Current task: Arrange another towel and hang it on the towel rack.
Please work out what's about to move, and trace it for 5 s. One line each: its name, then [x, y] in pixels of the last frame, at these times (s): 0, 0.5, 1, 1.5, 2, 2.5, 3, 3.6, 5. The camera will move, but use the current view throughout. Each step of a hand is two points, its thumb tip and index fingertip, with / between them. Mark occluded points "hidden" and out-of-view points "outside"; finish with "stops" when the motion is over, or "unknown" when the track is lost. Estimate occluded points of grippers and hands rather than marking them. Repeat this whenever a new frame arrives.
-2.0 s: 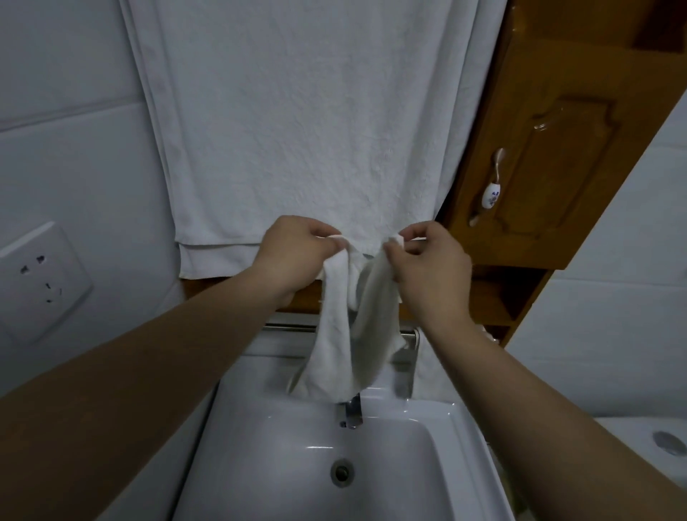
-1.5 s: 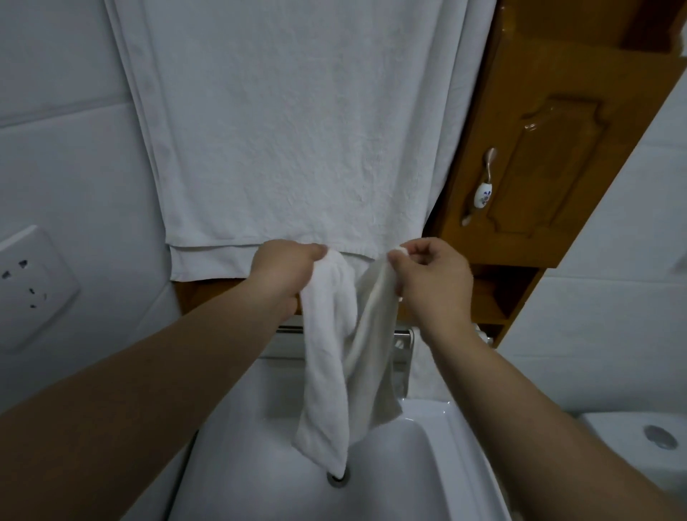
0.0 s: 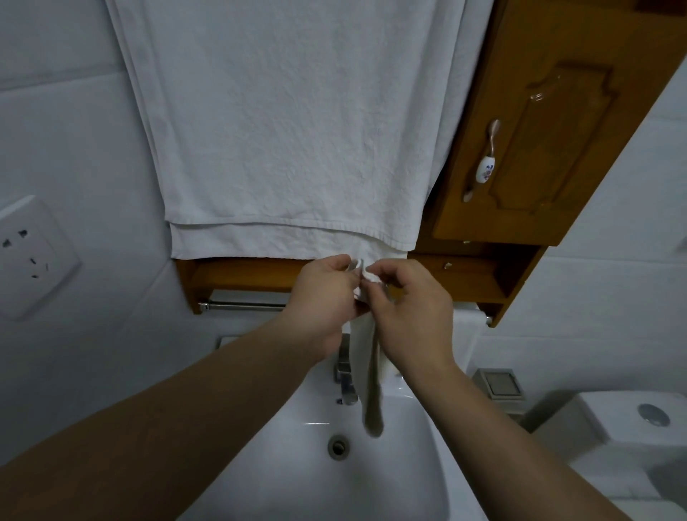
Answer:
small white hand towel: [367, 349] [349, 384] [384, 374] [399, 354] [395, 357] [364, 309] [351, 368] [341, 352] [295, 316]
left hand: [362, 274]/[364, 253] [354, 298]/[361, 289] [350, 315]/[365, 285] [391, 334]/[393, 316] [347, 309]/[353, 313] [334, 256]/[331, 266] [332, 271]/[339, 270] [293, 237]/[302, 233] [258, 316]/[269, 300]
right hand: [367, 278]/[366, 270] [347, 319]/[358, 292] [408, 279]/[402, 267] [416, 278]/[404, 267] [423, 269]/[414, 258] [415, 247]/[408, 240] [380, 292]/[374, 293] [377, 244]/[379, 240] [314, 306]/[314, 297]

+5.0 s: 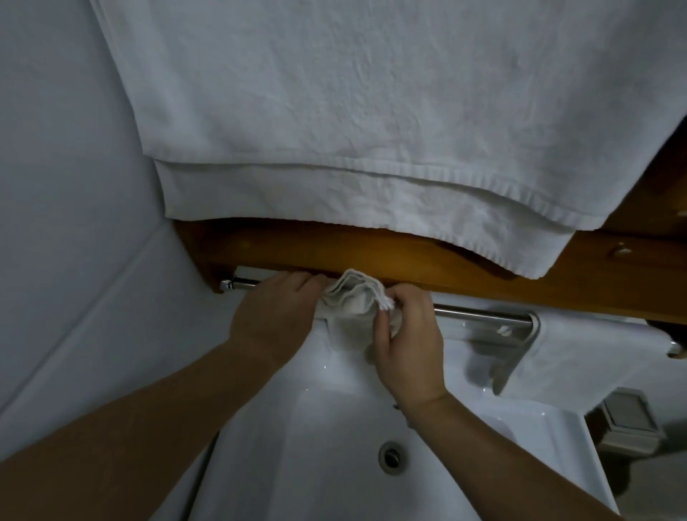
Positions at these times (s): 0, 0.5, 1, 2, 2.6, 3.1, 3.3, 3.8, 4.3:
small white hand towel: [352, 317] [344, 336] [331, 324] [362, 330] [348, 332] [346, 342] [341, 331] [335, 343] [311, 329]
left hand: [297, 310]/[314, 288] [306, 293]/[297, 307] [294, 280]/[292, 286] [374, 312]/[319, 288] [353, 302]/[321, 291] [355, 293]/[327, 296] [377, 324]/[362, 293] [364, 298]/[329, 295] [337, 281]/[304, 294]
right hand: [383, 305]/[384, 292] [385, 284]/[383, 307] [346, 311]/[358, 291] [382, 326]/[416, 309] [379, 313]/[417, 311] [383, 307]/[417, 310] [384, 305]/[416, 311] [403, 299]/[416, 307] [402, 299]/[415, 307]

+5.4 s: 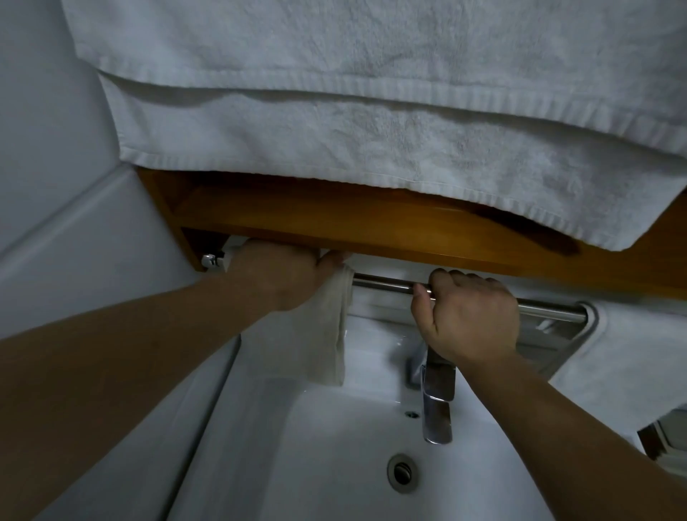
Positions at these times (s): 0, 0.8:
left hand: [347, 253]/[318, 261] [334, 252]/[298, 279]

